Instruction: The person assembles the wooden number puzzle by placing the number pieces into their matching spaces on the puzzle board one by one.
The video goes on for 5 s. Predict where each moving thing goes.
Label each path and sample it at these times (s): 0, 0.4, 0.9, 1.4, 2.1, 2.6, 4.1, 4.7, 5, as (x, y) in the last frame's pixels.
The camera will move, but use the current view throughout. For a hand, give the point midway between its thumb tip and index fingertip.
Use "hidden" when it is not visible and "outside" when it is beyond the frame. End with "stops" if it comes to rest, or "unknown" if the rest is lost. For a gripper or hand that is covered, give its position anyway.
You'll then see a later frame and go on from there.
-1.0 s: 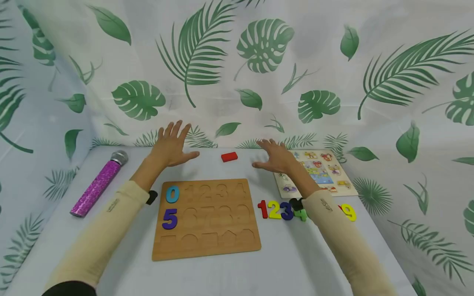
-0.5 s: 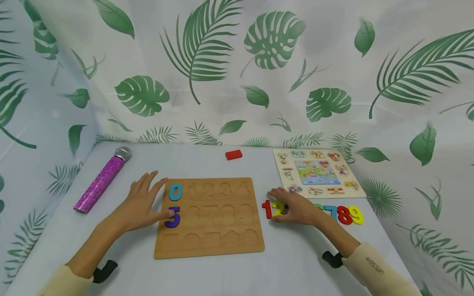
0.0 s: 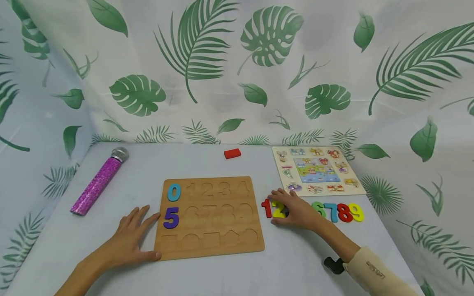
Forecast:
red wooden number 1: (267, 208) (266, 208) (266, 208) (264, 204) (219, 182) (195, 189) (191, 191) stops
right hand: (276, 209) (275, 207) (275, 208) (272, 203) (228, 182) (205, 187) (205, 189) (274, 189) (284, 202)

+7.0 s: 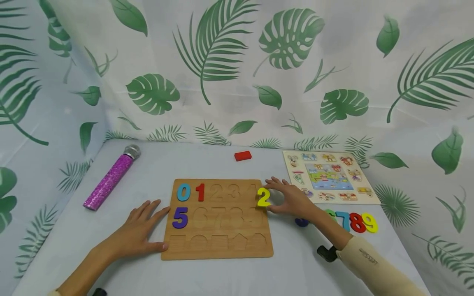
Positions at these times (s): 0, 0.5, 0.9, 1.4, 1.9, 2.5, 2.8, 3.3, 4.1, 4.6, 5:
yellow wooden number 2: (264, 197) (239, 186) (222, 190) (217, 192) stops
right hand: (272, 198) (249, 186) (232, 189) (226, 192) (224, 192) (225, 192) (225, 191) (242, 193) (306, 211) (308, 215) (308, 215)

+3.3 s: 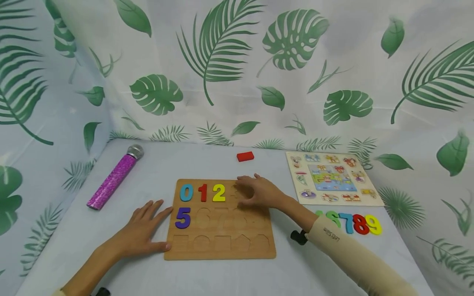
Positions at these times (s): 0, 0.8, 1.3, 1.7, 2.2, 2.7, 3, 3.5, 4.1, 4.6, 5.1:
purple wooden number 3: (304, 218) (304, 218) (306, 217) (306, 217) (302, 209) (278, 196) (260, 192) (243, 192) (239, 193) (237, 192) hidden
right hand: (245, 193) (309, 213) (311, 216) (311, 216) (307, 208) (285, 195) (268, 191) (250, 191) (246, 192) (245, 192) unknown

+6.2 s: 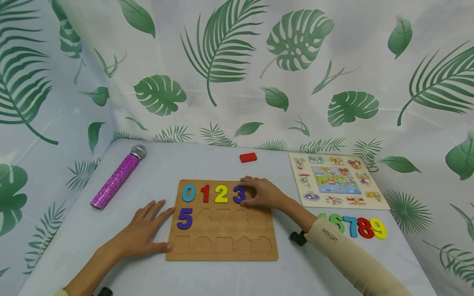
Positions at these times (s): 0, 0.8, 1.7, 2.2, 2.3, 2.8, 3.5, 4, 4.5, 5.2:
green wooden number 4: (323, 215) (323, 215) (323, 215) (326, 223) (326, 223) (315, 211) (272, 194) (260, 193) stops
right hand: (247, 194) (252, 193) (329, 218) (332, 221) (332, 221) (322, 209) (280, 193) (270, 193) (267, 194) unknown

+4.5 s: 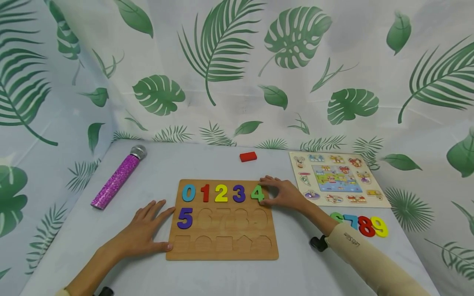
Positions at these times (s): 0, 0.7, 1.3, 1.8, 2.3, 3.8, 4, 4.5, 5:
green wooden number 6: (337, 216) (337, 216) (337, 216) (337, 216) (336, 220) (319, 207) (301, 201) (254, 196) (218, 204)

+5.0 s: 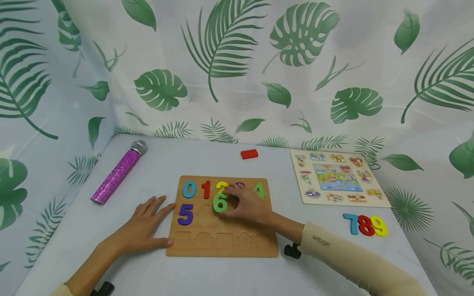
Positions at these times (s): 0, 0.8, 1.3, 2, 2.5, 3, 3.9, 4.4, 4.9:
green wooden number 6: (220, 202) (206, 212) stops
right hand: (229, 202) (214, 211) (214, 211) (214, 213) (224, 205) (291, 196) (361, 220) (359, 220) (357, 215)

